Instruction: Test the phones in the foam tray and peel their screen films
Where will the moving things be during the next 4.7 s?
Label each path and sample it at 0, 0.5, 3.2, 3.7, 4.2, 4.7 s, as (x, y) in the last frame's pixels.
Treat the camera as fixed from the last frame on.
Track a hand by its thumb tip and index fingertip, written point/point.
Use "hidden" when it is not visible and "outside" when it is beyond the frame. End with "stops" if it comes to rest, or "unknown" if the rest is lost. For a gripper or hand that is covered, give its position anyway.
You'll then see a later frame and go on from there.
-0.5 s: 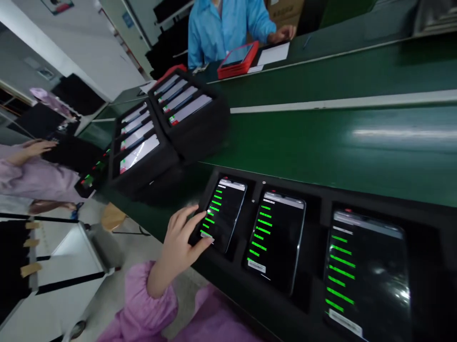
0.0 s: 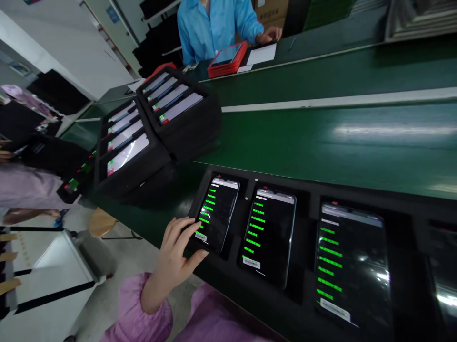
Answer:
left hand: (201, 247)/(200, 223) (202, 251)/(205, 228) (276, 310)/(263, 254) (270, 306)/(264, 256) (265, 295)/(263, 257) (276, 296)/(266, 252)

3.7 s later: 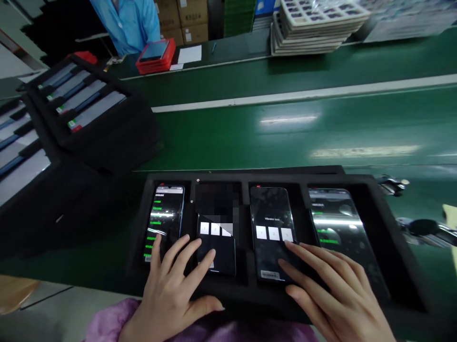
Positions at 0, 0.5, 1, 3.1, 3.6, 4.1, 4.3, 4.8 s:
left hand: (222, 300)/(213, 252) (217, 291)/(212, 254) (224, 290)/(213, 249) (158, 221)/(160, 202) (213, 230)/(207, 205) (207, 225)/(203, 203) (208, 225)/(205, 205) (167, 209)/(166, 194)
right hand: (291, 279)/(280, 263) (346, 231)/(326, 212) (298, 244)/(287, 226) (343, 224)/(325, 208) unknown

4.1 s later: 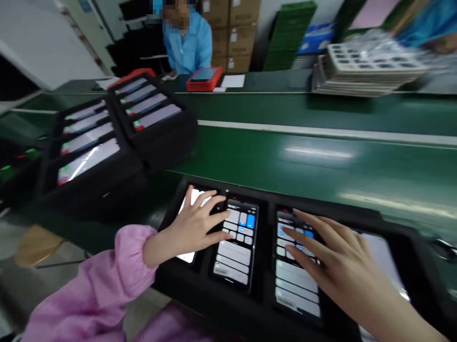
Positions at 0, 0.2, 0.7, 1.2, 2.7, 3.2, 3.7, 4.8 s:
black foam tray with four phones: (266, 258) (266, 258) (266, 258) (269, 214) (358, 166) stops
clear screen film with label: hidden hidden hidden (362, 305) outside (358, 320) (394, 323) (359, 270)
clear screen film with label: hidden hidden hidden (280, 264) (280, 264) (280, 264) (280, 267) (263, 301)
left hand: (232, 234)/(230, 213) (232, 235)/(231, 215) (202, 208)/(203, 196) (178, 213)/(168, 187) outside (315, 276)/(328, 294) (315, 240)/(324, 244) (244, 264)/(261, 282)
right hand: (296, 250)/(288, 230) (292, 245)/(285, 228) (293, 241)/(282, 226) unknown

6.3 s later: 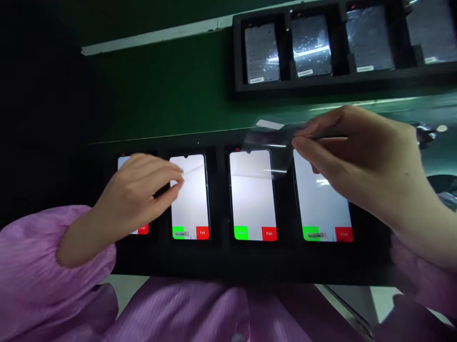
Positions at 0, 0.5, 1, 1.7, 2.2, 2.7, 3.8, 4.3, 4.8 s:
clear screen film with label: (268, 149) (250, 192) stops
clear screen film with label: (190, 195) (177, 263) (198, 202) (195, 172) (190, 196) stops
clear screen film with label: (133, 195) (133, 195) (133, 195) (130, 200) (91, 234) (139, 205) (139, 198) stops
left hand: (176, 180)/(180, 185) (129, 284)/(146, 289) (120, 170)/(127, 163) (122, 195)/(126, 197) (53, 234)/(60, 240) (84, 181)/(86, 173) (135, 258)/(93, 227) (141, 250)/(108, 238) (152, 228)/(136, 206)

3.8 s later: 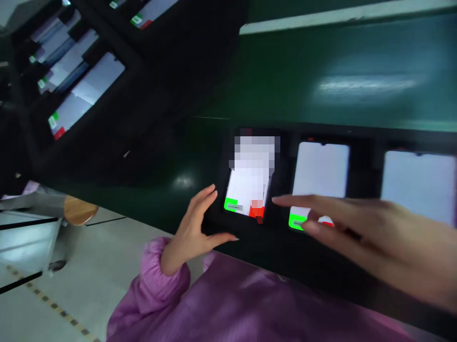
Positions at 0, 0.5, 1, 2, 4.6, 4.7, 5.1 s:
left hand: (235, 236)/(216, 192) (243, 230)/(250, 207) (259, 211)/(272, 183) (245, 206)/(228, 185) (242, 217)/(237, 193) stops
right hand: (294, 213)/(292, 194) outside outside outside unknown

